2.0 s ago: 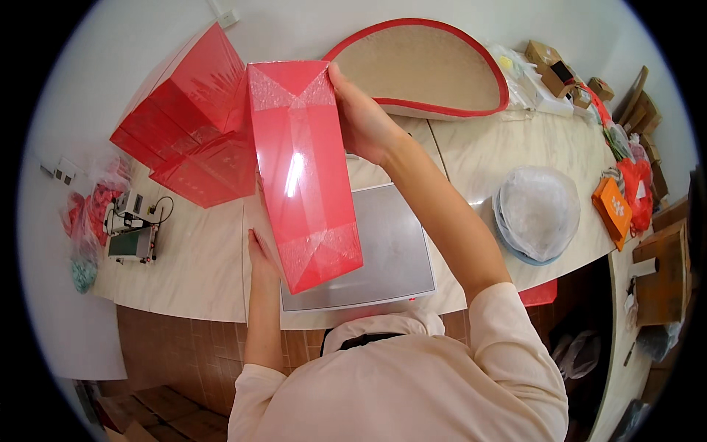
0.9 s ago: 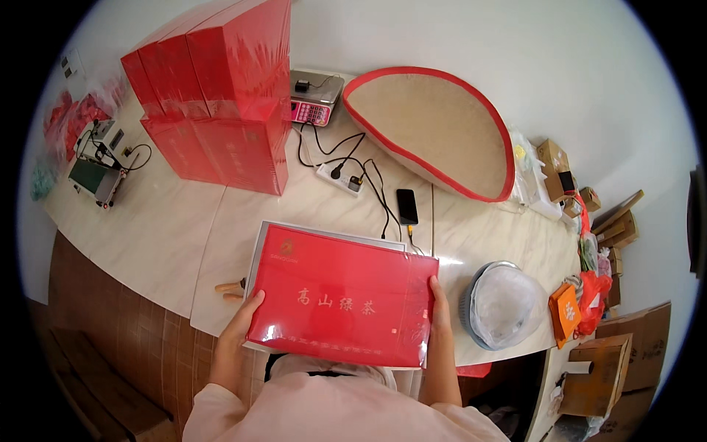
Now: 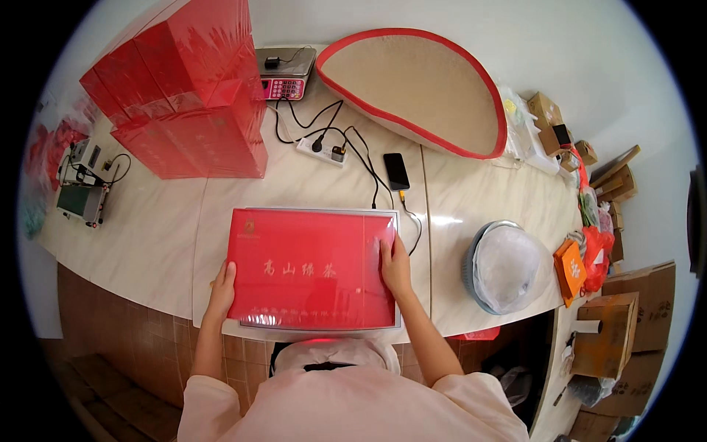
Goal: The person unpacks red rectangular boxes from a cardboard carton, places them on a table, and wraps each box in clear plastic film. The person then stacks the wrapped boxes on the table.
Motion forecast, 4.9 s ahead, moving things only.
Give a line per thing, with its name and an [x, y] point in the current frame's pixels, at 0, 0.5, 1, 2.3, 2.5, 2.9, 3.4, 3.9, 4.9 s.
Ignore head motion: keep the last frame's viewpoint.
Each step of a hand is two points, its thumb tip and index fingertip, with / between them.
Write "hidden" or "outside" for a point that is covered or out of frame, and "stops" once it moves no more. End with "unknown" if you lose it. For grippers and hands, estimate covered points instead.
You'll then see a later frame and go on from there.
red shrink-wrapped tea gift box: [312, 270] [322, 270] [321, 280] [320, 250] [324, 256] [356, 279] [348, 273] [291, 271] [322, 295]
left hand: [233, 263]/[237, 256] [246, 267]/[245, 254] [242, 280]/[239, 266] [191, 273]/[220, 254] [211, 281]/[237, 267] [271, 283]/[271, 273] [269, 270]/[264, 259] [218, 265]/[217, 257] [247, 301]/[238, 281]
right hand: [386, 241]/[390, 229] [398, 247]/[400, 239] [401, 259]/[402, 246] [459, 269]/[438, 255] [443, 291]/[424, 280] [451, 284]/[437, 284] [439, 263]/[427, 261] [374, 263]/[376, 256] [408, 299]/[411, 281]

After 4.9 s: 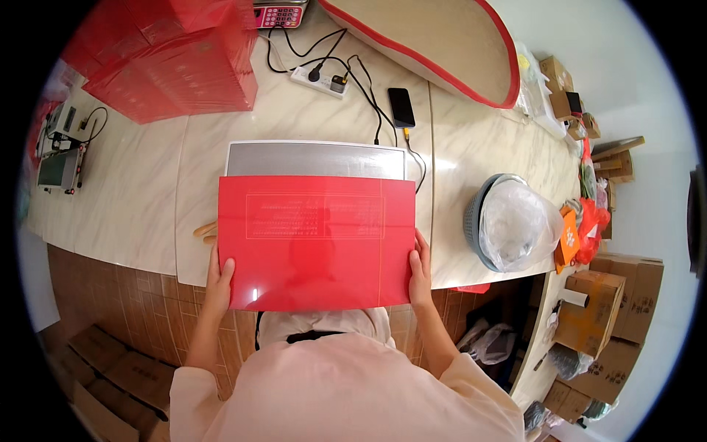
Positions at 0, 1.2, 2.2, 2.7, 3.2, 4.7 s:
red shrink-wrapped tea gift box: [317, 243] [314, 269] [221, 182] [121, 207] [102, 208] [103, 215]
left hand: [233, 255]/[222, 231] [225, 297]/[228, 282] [116, 246]/[125, 207] [83, 255]/[94, 226] [100, 267]/[80, 240] [192, 239]/[195, 233]
right hand: [413, 249]/[415, 229] [402, 275]/[401, 255] [245, 208]/[286, 56] [120, 142]/[136, 133] [122, 206]/[121, 185] [515, 209]/[503, 209]

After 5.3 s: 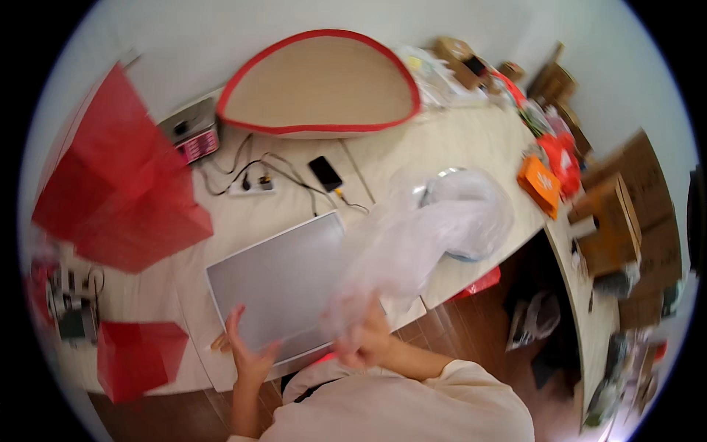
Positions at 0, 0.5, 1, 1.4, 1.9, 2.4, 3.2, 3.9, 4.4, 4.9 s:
translucent plastic bag: [395, 249] [179, 400] [126, 403] [121, 400] [125, 381] [157, 408] [146, 400] [119, 374] [146, 353] [147, 348]
left hand: [271, 337]/[235, 312] [146, 380]/[156, 368] [126, 412]/[127, 400] [115, 411]/[121, 401] [130, 430]/[131, 411] [126, 408]/[128, 392] [117, 410]/[115, 396] [98, 375]/[102, 369] [126, 387]/[126, 376] [127, 384]/[127, 373]
right hand: [342, 334]/[341, 335] [164, 375]/[138, 334] [101, 342]/[111, 355] [100, 367]/[111, 374] [100, 325]/[104, 319] [147, 393]/[141, 386] [145, 372]/[154, 365] [121, 300]/[123, 305] [161, 293]/[161, 294] [170, 289]/[171, 288]

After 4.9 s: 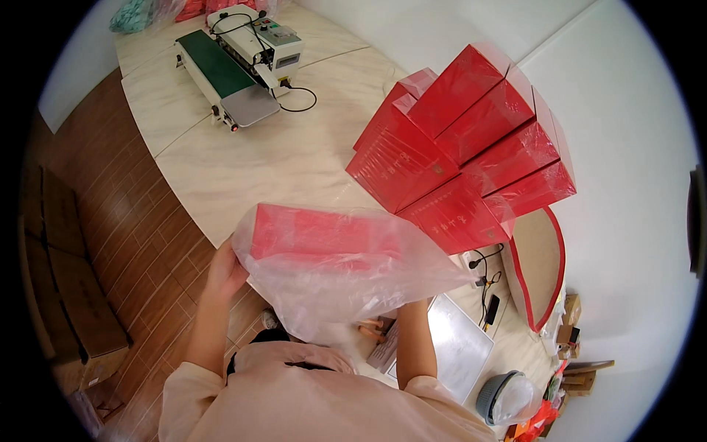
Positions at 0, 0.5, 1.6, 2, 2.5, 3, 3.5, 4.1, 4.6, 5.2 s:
red shrink-wrapped tea gift box: [326, 238] [326, 238] [341, 282] [333, 289] [300, 227] [295, 249] [276, 188] [274, 187] [284, 188] [195, 147]
translucent plastic bag: [340, 267] [339, 270] [340, 289] [331, 293] [303, 237] [295, 250] [278, 201] [269, 194] [282, 191] [196, 148]
left hand: [240, 232]/[255, 226] [251, 214]/[263, 211] [265, 243]/[262, 241] [229, 257]/[227, 247] [265, 254]/[261, 242] [221, 230]/[252, 241] [223, 218]/[217, 193] [135, 197]/[142, 179] [238, 248]/[222, 193] [181, 187]/[150, 160]
right hand: [400, 259]/[395, 255] [374, 278]/[372, 274] [335, 305]/[341, 296] [389, 294]/[388, 288] [344, 240]/[340, 231] [357, 196]/[330, 211] [341, 164]/[345, 175] [398, 135]/[398, 134] [352, 181]/[338, 178] [267, 100]/[258, 105]

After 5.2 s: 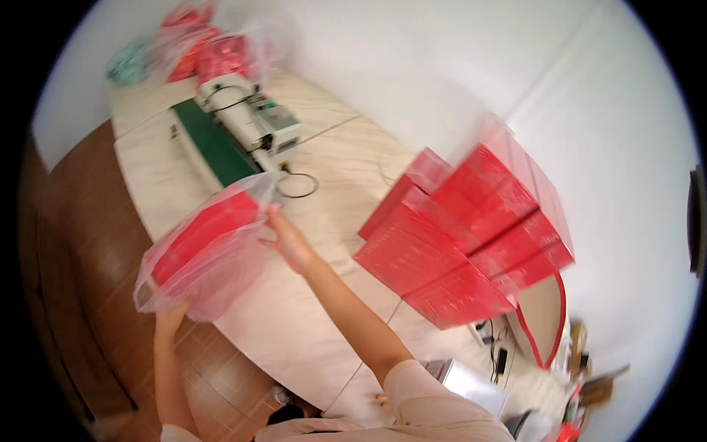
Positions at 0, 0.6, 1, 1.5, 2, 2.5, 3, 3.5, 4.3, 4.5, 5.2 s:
red shrink-wrapped tea gift box: [470, 186] [470, 178] [467, 177] [471, 181] [477, 185] [446, 181] [456, 352] [465, 432] [500, 417] [497, 416] [492, 413]
left hand: [197, 292]/[160, 260] [241, 337]/[216, 324] [251, 360]/[236, 345] [249, 364]/[236, 351] [265, 370]/[258, 360] [321, 339]/[316, 328] [333, 348]/[349, 341] [423, 407]/[418, 396] [499, 423]/[490, 395] [496, 424]/[487, 393] [492, 422]/[485, 394]
right hand: [282, 208]/[269, 208] [491, 146]/[504, 144] [473, 131]/[492, 138] [483, 139]/[507, 139] [480, 142]/[493, 140] [467, 175]/[490, 154] [504, 393]/[512, 349] outside/[525, 428] [548, 425]/[551, 408] [547, 430]/[544, 415] [536, 431]/[537, 416]

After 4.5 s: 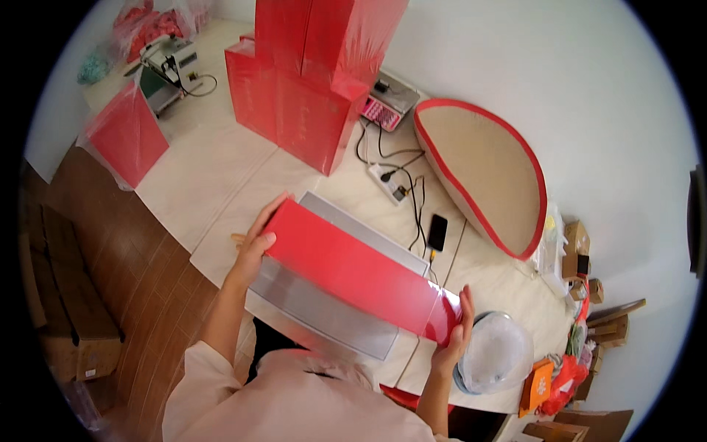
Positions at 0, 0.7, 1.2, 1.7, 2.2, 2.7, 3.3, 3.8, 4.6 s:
red shrink-wrapped tea gift box: [359, 271] [364, 271] [388, 277] [298, 236] [351, 250] [344, 248] [297, 217] [338, 209] [396, 244]
left hand: [276, 234]/[285, 195] [280, 238]/[292, 202] [297, 248]/[310, 214] [193, 204]/[203, 174] [251, 196]/[268, 171] [263, 202]/[273, 201] [218, 202]/[227, 205] [242, 155]/[257, 151] [334, 184]/[347, 160]
right hand: [466, 325]/[465, 294] [458, 327]/[465, 301] [493, 330]/[495, 304] [394, 288]/[398, 257] [438, 315]/[436, 284] [428, 318]/[437, 289] [356, 280]/[383, 245] [388, 311]/[423, 273] [383, 319]/[388, 301]

